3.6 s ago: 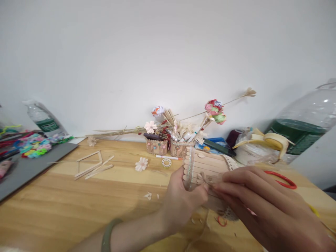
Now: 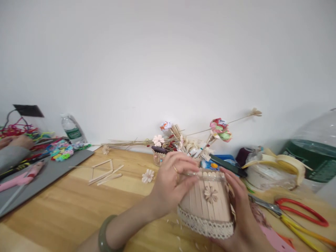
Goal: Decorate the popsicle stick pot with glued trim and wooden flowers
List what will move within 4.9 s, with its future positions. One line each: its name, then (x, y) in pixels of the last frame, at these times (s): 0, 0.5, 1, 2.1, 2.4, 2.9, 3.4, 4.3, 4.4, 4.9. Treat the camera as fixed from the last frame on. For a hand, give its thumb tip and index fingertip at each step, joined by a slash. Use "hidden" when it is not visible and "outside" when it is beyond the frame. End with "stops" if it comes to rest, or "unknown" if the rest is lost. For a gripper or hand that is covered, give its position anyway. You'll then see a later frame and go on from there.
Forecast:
popsicle stick pot with lace trim: (207, 203) (213, 197) (212, 198) (212, 201) (212, 203) (212, 203) stops
left hand: (198, 176)/(201, 173) (204, 186)/(207, 188) (204, 188)/(204, 189) (203, 190)/(203, 190) (202, 191)/(203, 192) (201, 188)/(203, 192) (199, 184)/(202, 190) (201, 183)/(200, 183) (203, 184)/(200, 182) (202, 190)/(199, 188)
right hand: (203, 220)/(224, 175) (208, 209)/(232, 180) (209, 207)/(231, 180) (207, 216)/(227, 178) (206, 216)/(228, 179) unknown

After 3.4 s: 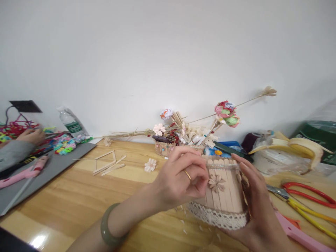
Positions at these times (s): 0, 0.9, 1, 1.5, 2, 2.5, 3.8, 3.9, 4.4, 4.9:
popsicle stick pot with lace trim: (218, 193) (215, 195) (215, 194) (216, 193) (215, 193) (215, 190) (209, 189) (209, 189) (212, 189) (214, 184)
left hand: (204, 172)/(208, 178) (207, 171)/(206, 171) (209, 173)/(206, 170) (208, 178)/(204, 177) (203, 170)/(200, 171) (212, 179)/(205, 176) (212, 203)/(204, 193) (214, 205)/(203, 197) (215, 207)/(204, 199) (217, 206)/(206, 205)
right hand: (212, 208)/(238, 165) (210, 210)/(236, 165) (210, 210)/(236, 165) (211, 206)/(235, 165) (210, 206)/(232, 165) (212, 203)/(229, 168) (216, 197)/(219, 185) (217, 196)/(220, 187) (222, 197)/(215, 188) (228, 198)/(216, 196)

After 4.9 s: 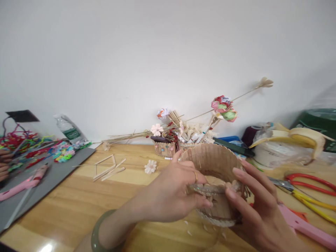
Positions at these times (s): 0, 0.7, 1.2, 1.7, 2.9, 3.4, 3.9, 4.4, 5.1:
popsicle stick pot with lace trim: (214, 182) (211, 186) (218, 174) (216, 169) (215, 167) (218, 172) (224, 178) (226, 182) (222, 175)
left hand: (219, 205)/(208, 205) (204, 197)/(206, 155) (214, 181)/(199, 148) (221, 183)/(199, 147) (224, 188)/(192, 145) (220, 186)/(205, 154) (230, 198)/(209, 159) (233, 204)/(219, 170) (220, 188)/(208, 158)
right hand: (230, 195)/(217, 194) (212, 200)/(221, 161) (216, 186)/(244, 152) (251, 181)/(252, 176) (251, 179)/(245, 184) (273, 183)/(262, 183) (248, 178)/(260, 191) (254, 182)/(263, 192) (309, 184)/(304, 192)

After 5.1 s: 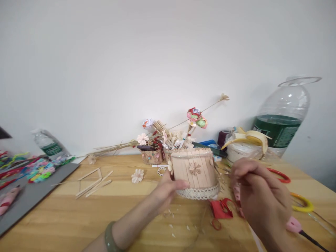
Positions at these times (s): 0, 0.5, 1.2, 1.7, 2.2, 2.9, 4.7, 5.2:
popsicle stick pot with lace trim: (194, 173) (184, 165) (180, 164) (183, 165) (191, 165) (187, 172) (180, 178) (180, 178)
left hand: (190, 184)/(185, 160) (177, 177)/(176, 155) (173, 176)/(174, 157) (171, 173)/(181, 163) (187, 178)/(170, 157) (180, 183)/(175, 162) (148, 198)/(149, 195) (148, 197)/(150, 193)
right hand: (241, 170)/(239, 176) (238, 163)/(246, 170) (205, 165)/(207, 150) (193, 185)/(205, 148) (195, 176)/(204, 148) (190, 179)/(202, 147) unknown

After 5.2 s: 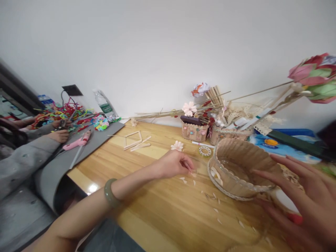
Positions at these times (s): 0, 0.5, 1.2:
small pale wooden petal: (193, 171) (226, 205) (248, 230)
left hand: (193, 175)/(195, 172) (225, 205)/(222, 194) (251, 233)/(241, 229)
right hand: (263, 189)/(254, 172) (247, 231)/(238, 224) (248, 235)/(236, 231)

